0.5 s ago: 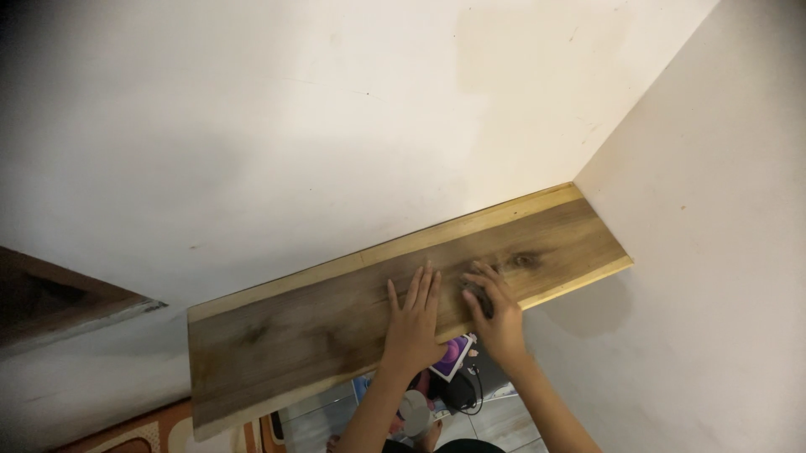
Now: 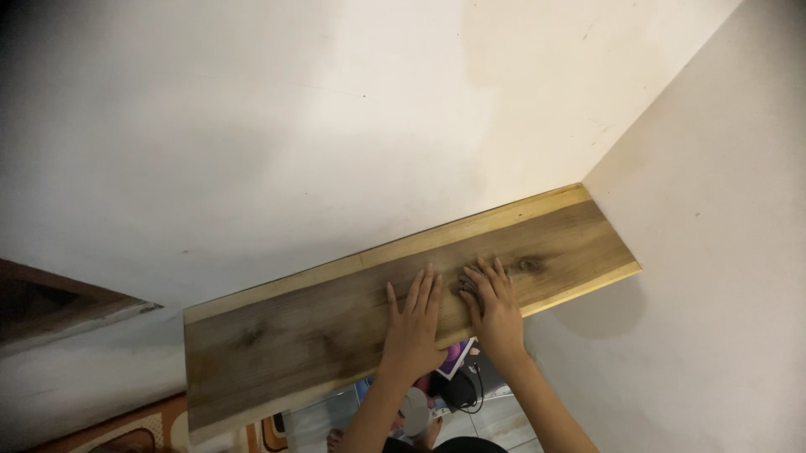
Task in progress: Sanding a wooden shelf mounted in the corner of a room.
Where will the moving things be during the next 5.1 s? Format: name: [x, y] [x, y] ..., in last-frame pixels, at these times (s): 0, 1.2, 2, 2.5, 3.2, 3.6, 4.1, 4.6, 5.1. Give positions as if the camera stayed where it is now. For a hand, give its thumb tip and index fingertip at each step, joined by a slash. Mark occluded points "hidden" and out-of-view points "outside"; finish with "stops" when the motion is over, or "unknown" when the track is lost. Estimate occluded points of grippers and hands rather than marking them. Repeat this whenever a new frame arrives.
small dark piece of sandpaper: [482, 289] [483, 286] [438, 290] [439, 282] [437, 284] [405, 280] stops
left hand: [445, 349]/[437, 277] [421, 359]/[433, 289] [402, 369]/[401, 292] [385, 370]/[390, 299] [386, 371]/[380, 304] stops
right hand: [464, 292]/[469, 269] [469, 288]/[470, 270] [425, 304]/[421, 278] [428, 289]/[427, 270] [425, 277]/[430, 260] [390, 291]/[391, 266] stops

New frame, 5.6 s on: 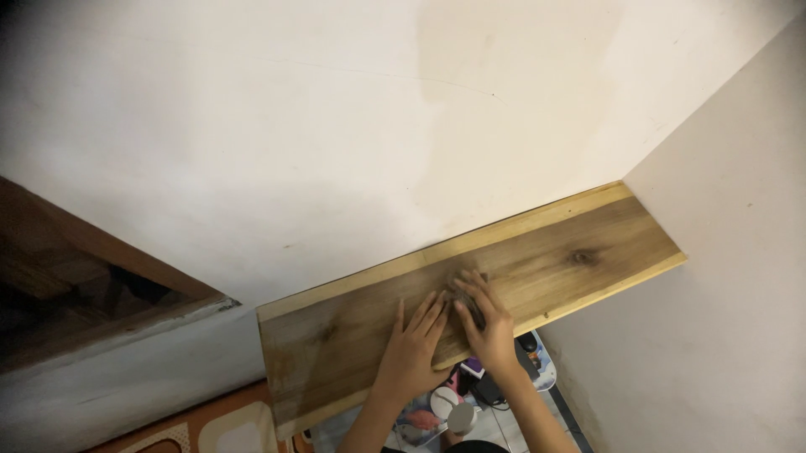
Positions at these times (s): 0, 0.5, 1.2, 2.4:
small dark piece of sandpaper: [471, 297] [473, 288] [514, 274] [501, 281]
right hand: [458, 303]/[457, 281] [464, 295]/[461, 277] [501, 272]/[505, 253] [489, 280]/[489, 264]

